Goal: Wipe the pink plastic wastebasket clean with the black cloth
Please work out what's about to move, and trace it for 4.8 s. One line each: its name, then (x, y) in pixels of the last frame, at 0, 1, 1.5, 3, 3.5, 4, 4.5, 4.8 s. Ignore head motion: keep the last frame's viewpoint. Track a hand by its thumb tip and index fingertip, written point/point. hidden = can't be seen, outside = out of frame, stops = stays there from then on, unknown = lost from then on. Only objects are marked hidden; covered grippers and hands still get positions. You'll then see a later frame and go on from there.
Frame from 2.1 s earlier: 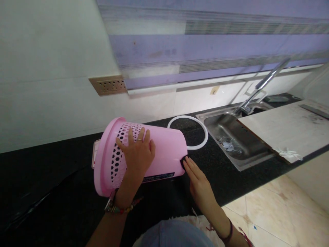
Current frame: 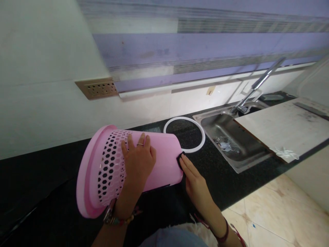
pink plastic wastebasket: (131, 167) (128, 171) (127, 171) (130, 170) (130, 165) (132, 159) (131, 158) (130, 158)
black cloth: (180, 159) (179, 158) (179, 159) (178, 167) (178, 162) (182, 158) (176, 169) (176, 165)
left hand: (149, 145)/(149, 135) (149, 153)/(148, 140) (149, 152)/(147, 140) (149, 145)/(147, 135) (149, 142)/(147, 133) (148, 137)/(147, 131) (149, 134)/(150, 133) (150, 134)/(151, 130)
right hand: (189, 175)/(178, 157) (191, 174)/(177, 157) (193, 179)/(178, 160) (189, 184)/(179, 167) (188, 177)/(177, 160) (187, 165)/(179, 149) (188, 184)/(174, 171) (188, 184)/(175, 170)

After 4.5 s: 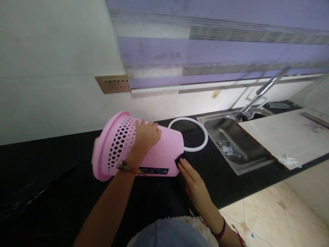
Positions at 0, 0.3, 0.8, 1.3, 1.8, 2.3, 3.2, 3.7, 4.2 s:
pink plastic wastebasket: (138, 149) (137, 148) (138, 149) (137, 148) (137, 149) (139, 148) (140, 150) (142, 146) (143, 144)
black cloth: (179, 161) (179, 158) (180, 169) (180, 165) (186, 171) (181, 157) (176, 150) (169, 147) (167, 146)
left hand: (156, 128)/(156, 127) (157, 128)/(158, 126) (158, 126)/(156, 125) (157, 125)/(154, 125) (156, 125)/(154, 126) (159, 121)/(156, 123) (136, 148)/(139, 136) (135, 142)/(140, 130) (135, 139)/(138, 128)
right hand: (190, 177)/(178, 162) (189, 177)/(179, 162) (185, 178)/(180, 164) (185, 177)/(181, 163) (190, 178)/(188, 164) (187, 171)/(179, 158) (176, 161)/(165, 150) (167, 157)/(156, 148) (164, 158)/(155, 145)

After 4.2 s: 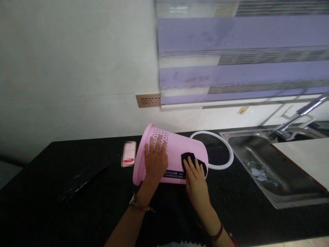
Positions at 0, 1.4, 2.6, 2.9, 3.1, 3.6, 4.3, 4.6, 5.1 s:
pink plastic wastebasket: (170, 156) (170, 149) (173, 147) (175, 161) (175, 164) (172, 163) (169, 164) stops
black cloth: (193, 161) (193, 140) (194, 133) (195, 138) (198, 141) (202, 155) (192, 168) (196, 162) (186, 162)
left hand: (164, 151)/(166, 140) (170, 132)/(169, 127) (172, 125)/(169, 126) (175, 132)/(172, 132) (175, 136)/(172, 133) (177, 139)/(173, 139) (168, 145)/(170, 140) stops
right hand: (189, 173)/(181, 159) (193, 149)/(184, 138) (200, 136)/(189, 131) (198, 139)/(189, 138) (203, 143)/(193, 141) (204, 166)/(191, 150) (192, 180)/(180, 164) (196, 176)/(183, 158) (190, 173)/(176, 159)

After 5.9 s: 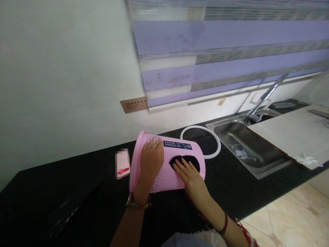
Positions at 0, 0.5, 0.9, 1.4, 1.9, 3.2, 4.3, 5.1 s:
black cloth: (185, 163) (194, 166) (194, 169) (180, 164) (177, 170) (171, 161) (170, 156) (170, 163)
right hand: (189, 173)/(174, 163) (196, 178)/(181, 163) (194, 181)/(180, 167) (181, 176)/(169, 165) (171, 173)/(165, 164) (174, 171)/(164, 161) (174, 168)/(164, 157) (173, 168)/(163, 158)

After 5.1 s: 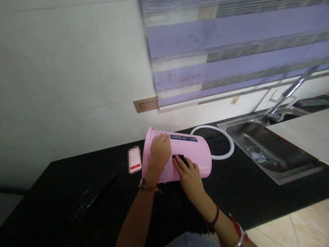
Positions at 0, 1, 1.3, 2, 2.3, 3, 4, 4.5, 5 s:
pink plastic wastebasket: (176, 157) (176, 149) (176, 148) (174, 149) (174, 149) (172, 145) (173, 151) (184, 149) (181, 152)
black cloth: (180, 160) (190, 156) (193, 151) (191, 151) (191, 143) (195, 141) (196, 143) (227, 154) (217, 147)
left hand: (167, 140)/(168, 134) (170, 133)/(169, 132) (169, 133)/(168, 132) (168, 132)/(168, 131) (168, 132)/(167, 131) (168, 126)/(170, 126) (149, 136)/(149, 136) (147, 144)/(151, 147) (151, 151)/(146, 142)
right hand: (184, 165)/(173, 156) (190, 164)/(185, 150) (189, 155)/(187, 143) (185, 156)/(186, 143) (184, 149)/(186, 137) (190, 145)/(192, 134) (196, 146)/(192, 138) (232, 158)/(224, 145) (220, 152)/(213, 140)

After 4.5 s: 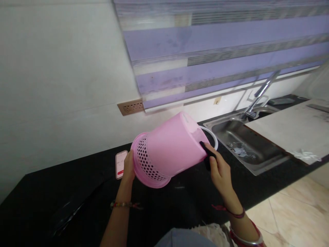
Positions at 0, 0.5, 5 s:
black cloth: (206, 152) (197, 147) (183, 145)
left hand: (133, 147)/(137, 149) (136, 154)/(132, 146) (137, 143)/(139, 138)
right hand: (210, 155)/(203, 144) (199, 151)/(193, 139) (184, 153)/(181, 139)

